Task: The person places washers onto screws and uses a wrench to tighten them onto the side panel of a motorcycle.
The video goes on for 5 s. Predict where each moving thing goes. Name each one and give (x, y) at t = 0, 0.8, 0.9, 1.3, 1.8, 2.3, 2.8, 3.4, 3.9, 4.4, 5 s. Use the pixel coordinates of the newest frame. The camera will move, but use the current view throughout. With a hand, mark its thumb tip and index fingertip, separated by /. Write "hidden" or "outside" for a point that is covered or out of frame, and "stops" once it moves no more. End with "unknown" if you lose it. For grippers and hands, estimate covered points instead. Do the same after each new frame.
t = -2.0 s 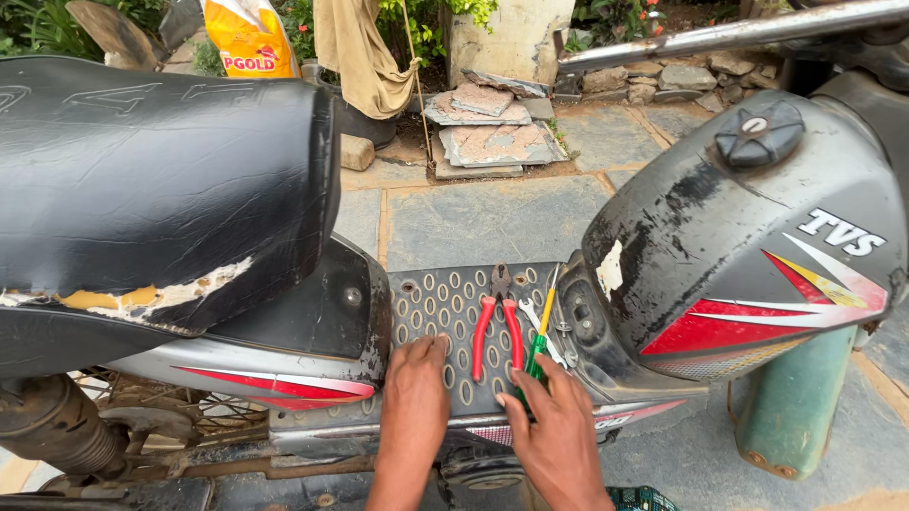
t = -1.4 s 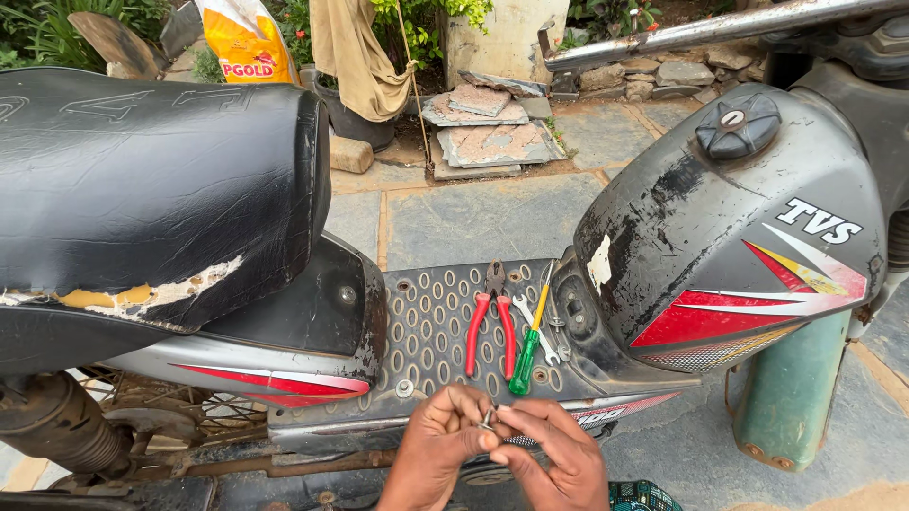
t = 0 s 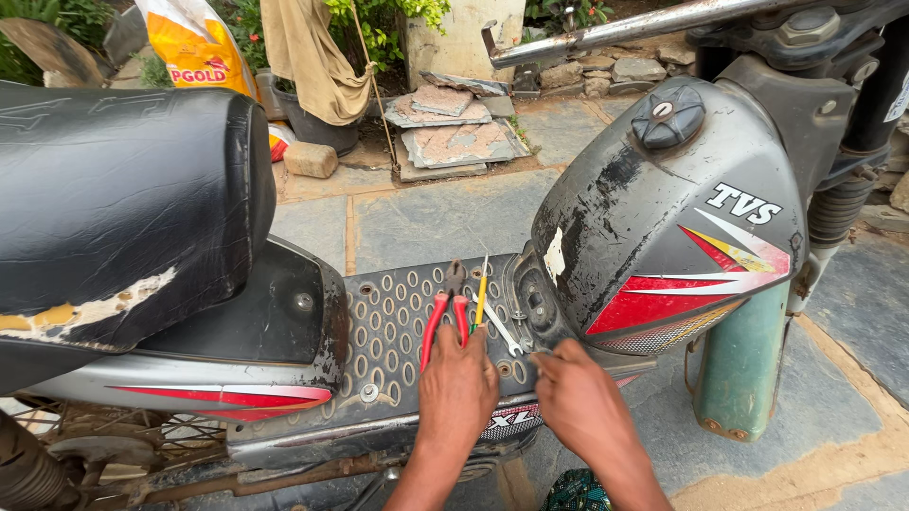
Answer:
silver screw with washer: hidden (519, 361) (517, 366) (502, 364) (502, 366) (507, 365) (501, 368) (502, 368) (489, 370) (496, 370) (499, 373)
left hand: (481, 362)/(476, 329) (515, 420)/(495, 376) (517, 418)/(495, 379) (517, 418)/(495, 383) (516, 423)/(496, 386) (513, 425)/(497, 388) (515, 426)/(498, 388) (516, 426)/(497, 389) (485, 378)/(461, 346) (467, 367)/(456, 344) (466, 371)/(457, 346)
right hand: (546, 379)/(533, 351) (531, 366)/(521, 352) (524, 366)/(515, 352) (511, 365)/(500, 355) (508, 367)/(498, 355) (513, 363)/(501, 353) (507, 368)/(500, 359) (509, 366)/(504, 361) (490, 368)/(511, 367) (496, 366)/(511, 361) (498, 375)/(519, 365)

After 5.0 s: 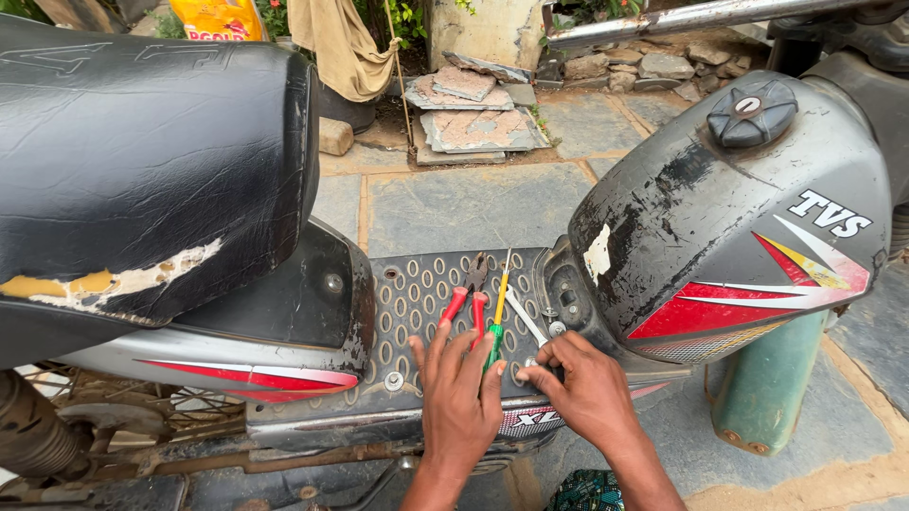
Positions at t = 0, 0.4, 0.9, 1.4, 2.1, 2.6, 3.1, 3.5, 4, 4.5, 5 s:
left hand: (495, 368)/(488, 341) (394, 403)/(383, 395) (399, 385)/(377, 374) (392, 382)/(383, 372) (508, 360)/(523, 329) (504, 360)/(519, 333) (498, 360)/(516, 331) (502, 361)/(516, 332) (499, 357)/(505, 324) (503, 352)/(501, 316) (524, 350)/(522, 324)
right hand: (525, 374)/(546, 365) (535, 367)/(539, 361) (524, 366)/(530, 360) (534, 360)/(525, 345) (531, 359)/(526, 348) (532, 357)/(524, 343) (529, 355)/(527, 345) (518, 365)/(536, 352) (520, 366)/(532, 355) (521, 362)/(530, 352) (528, 360)/(533, 352)

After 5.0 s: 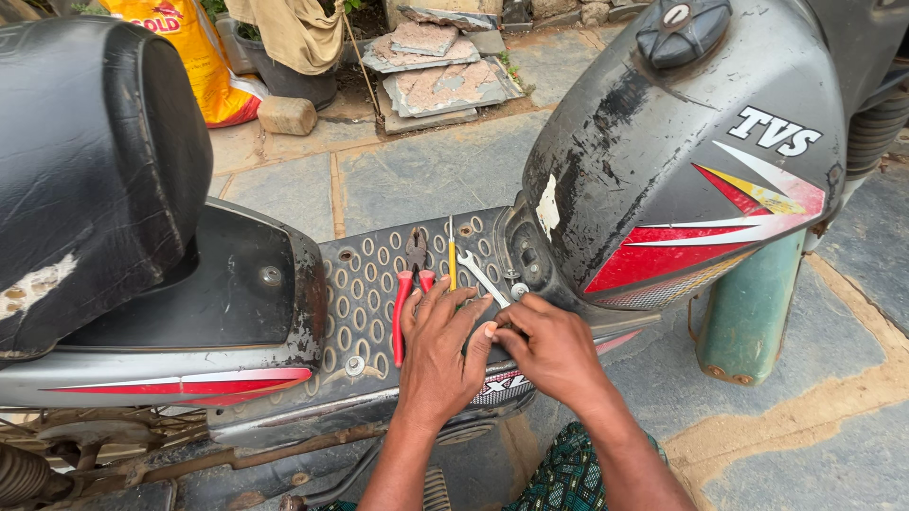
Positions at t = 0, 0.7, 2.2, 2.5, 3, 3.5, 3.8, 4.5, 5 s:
left hand: (488, 325)/(486, 297) (486, 326)/(486, 301) (486, 352)/(493, 287) (487, 351)/(493, 286) (488, 355)/(493, 283) (488, 355)/(495, 287) (489, 353)/(497, 288) (350, 389)/(347, 368) (340, 393)/(335, 371)
right hand: (498, 333)/(503, 324) (499, 331)/(500, 320) (503, 333)/(492, 326) (502, 328)/(497, 323) (508, 328)/(494, 320) (508, 330)/(492, 323) (505, 332)/(495, 319) (401, 366)/(380, 351) (359, 368)/(347, 363)

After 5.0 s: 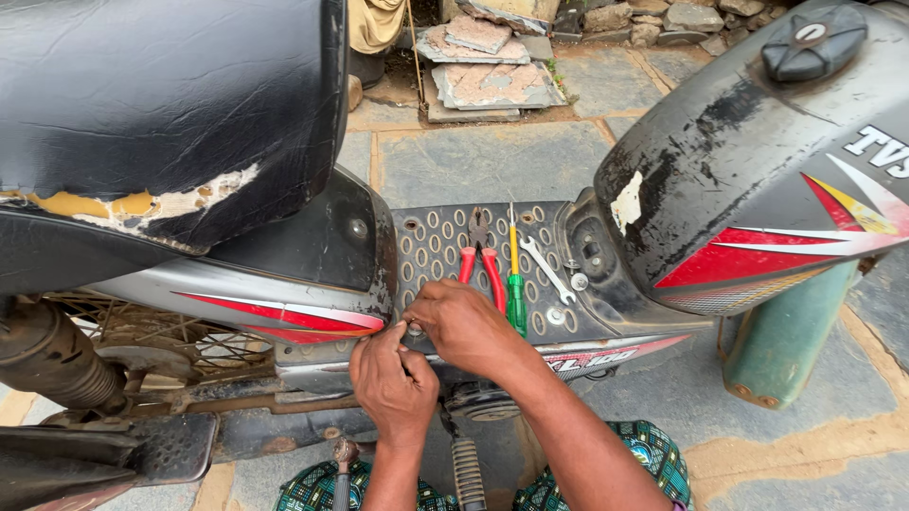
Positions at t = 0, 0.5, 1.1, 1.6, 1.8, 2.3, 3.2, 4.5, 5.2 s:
left hand: (399, 345)/(398, 323) (398, 342)/(397, 317) (399, 341)/(392, 315) (408, 345)/(396, 323) (407, 346)/(393, 317) (406, 344)/(391, 312) (415, 359)/(392, 323) (440, 368)/(375, 317) (435, 368)/(375, 317)

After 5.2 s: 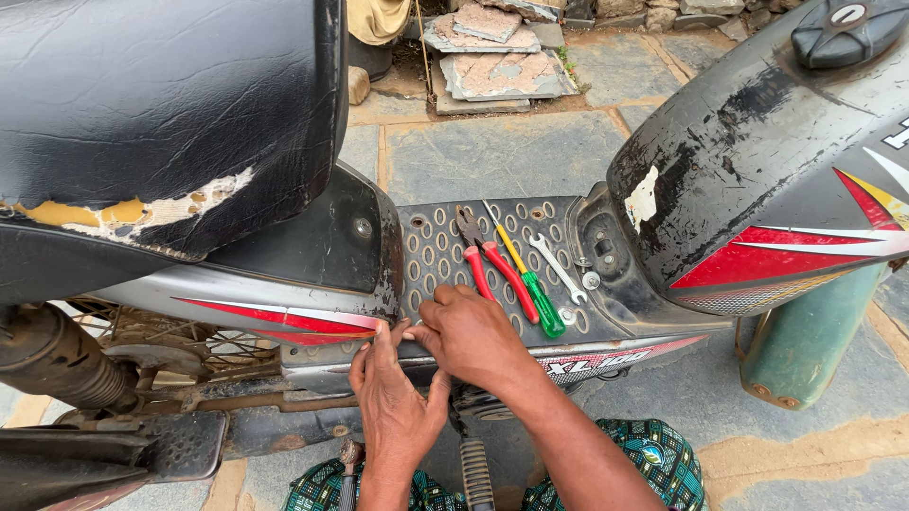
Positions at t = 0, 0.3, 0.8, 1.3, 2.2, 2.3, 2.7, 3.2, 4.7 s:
left hand: (441, 372)/(379, 321) (442, 372)/(375, 320) (443, 372)/(378, 319) (453, 379)/(391, 320) (448, 376)/(386, 318) (450, 377)/(386, 317) (461, 378)/(386, 319) stops
right hand: (409, 334)/(429, 323) (431, 330)/(420, 321) (422, 332)/(431, 323) (415, 329)/(427, 319) (420, 331)/(430, 322) (417, 334)/(432, 325) (429, 328)/(422, 322) stops

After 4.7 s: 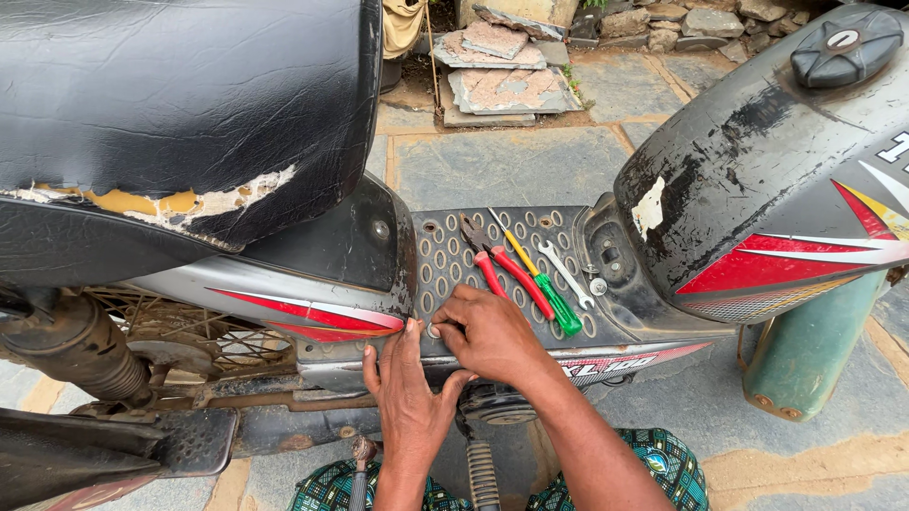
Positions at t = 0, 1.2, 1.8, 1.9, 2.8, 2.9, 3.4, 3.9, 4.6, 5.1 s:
left hand: (472, 377)/(408, 324) (473, 378)/(401, 326) (472, 376)/(397, 325) (470, 376)/(398, 325) (475, 377)/(396, 327) (474, 377)/(395, 327) (472, 377)/(393, 329) (474, 377)/(395, 326) (475, 378)/(395, 325) (472, 373)/(339, 372)

